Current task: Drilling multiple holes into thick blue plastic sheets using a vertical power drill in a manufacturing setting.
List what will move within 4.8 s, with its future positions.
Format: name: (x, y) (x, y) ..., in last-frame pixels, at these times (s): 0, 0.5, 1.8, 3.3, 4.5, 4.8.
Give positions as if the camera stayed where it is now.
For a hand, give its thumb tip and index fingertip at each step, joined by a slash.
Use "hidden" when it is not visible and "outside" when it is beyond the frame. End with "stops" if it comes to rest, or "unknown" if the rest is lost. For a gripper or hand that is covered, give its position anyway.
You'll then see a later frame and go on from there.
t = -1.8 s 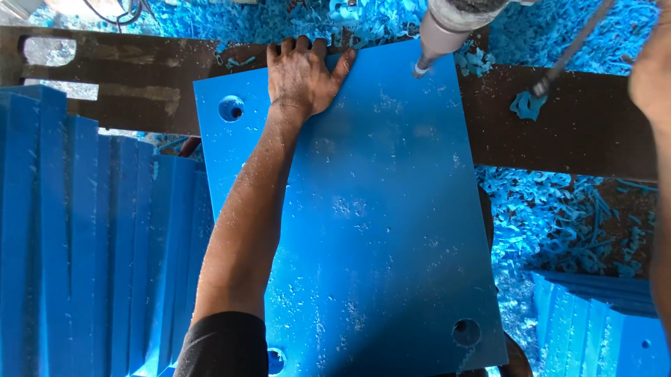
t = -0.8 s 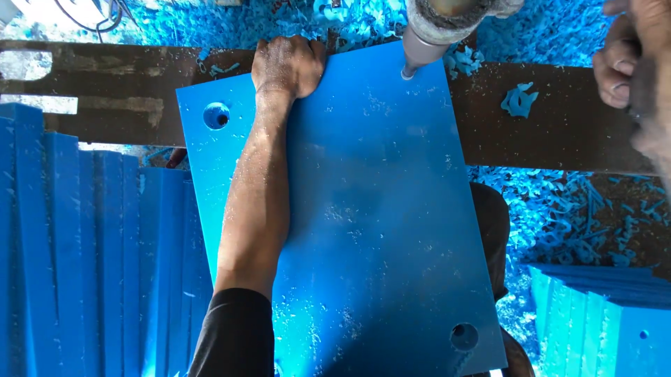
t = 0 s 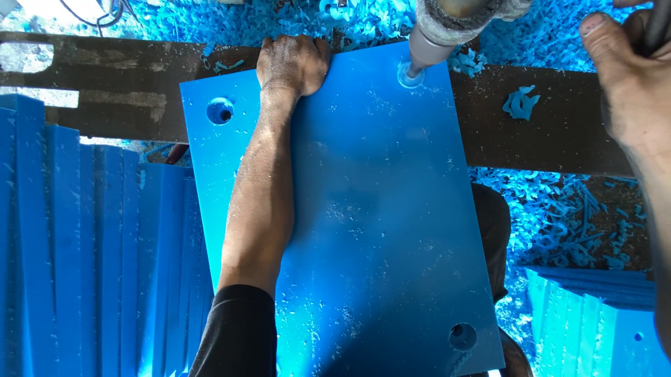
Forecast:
metal drill press feed lever: (655, 28) (650, 29) (636, 31) (617, 34) (608, 36) (602, 34)
left hand: (318, 46)/(308, 57) (320, 43)/(307, 57) (310, 60)/(312, 52) (320, 32)/(299, 42) (329, 25)/(300, 46) (330, 23)/(299, 47)
right hand: (594, 36)/(602, 33) (591, 30)/(604, 58) (588, 36)/(610, 77) (581, 32)/(586, 63) (578, 35)/(577, 53) (579, 32)/(577, 52)

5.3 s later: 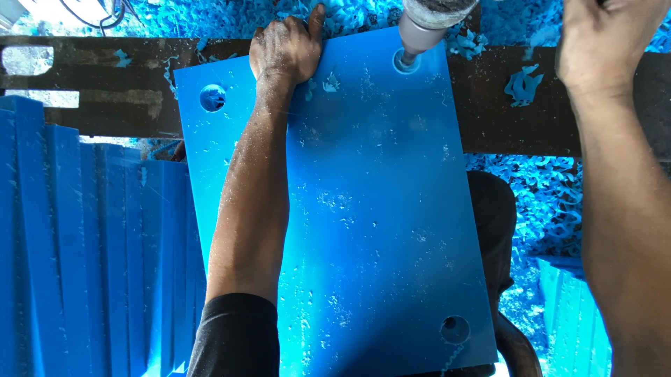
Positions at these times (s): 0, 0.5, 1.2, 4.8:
left hand: (317, 15)/(293, 31) (314, 13)/(295, 37) (309, 29)/(306, 24) (311, 31)/(306, 34)

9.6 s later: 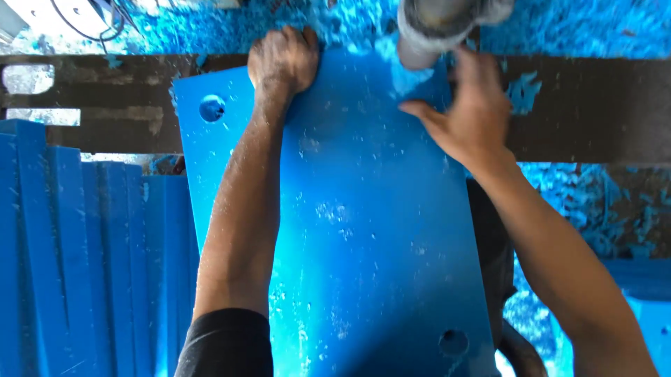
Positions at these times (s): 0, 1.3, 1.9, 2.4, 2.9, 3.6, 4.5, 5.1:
right hand: (412, 96)/(452, 60) (436, 162)/(446, 153) (424, 108)/(452, 82) (598, 140)/(607, 137) (612, 169)/(616, 158) (383, 160)/(388, 138) (508, 276)/(520, 261) unknown

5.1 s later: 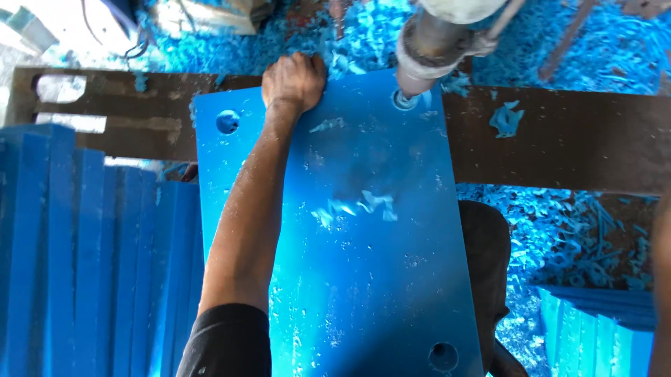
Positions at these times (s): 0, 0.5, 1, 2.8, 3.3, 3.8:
blue plastic sheet with four large holes: (335, 230) (331, 232) (307, 225) (279, 339) outside outside
metal drill press feed lever: (567, 42) (593, 79) (599, 16) hidden hidden hidden
left hand: (316, 56)/(307, 67) (284, 90)/(276, 76) (212, 240)/(177, 213) outside outside outside

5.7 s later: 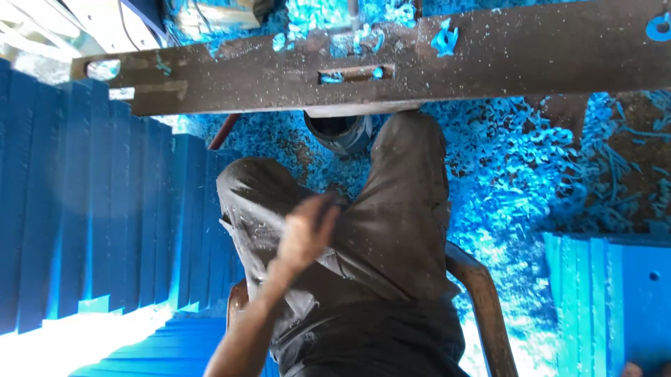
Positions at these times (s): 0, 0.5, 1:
blue plastic sheet with small pilot holes: (648, 309) outside outside
left hand: (332, 209)/(329, 195) (468, 287)/(473, 272) (530, 281)/(527, 265)

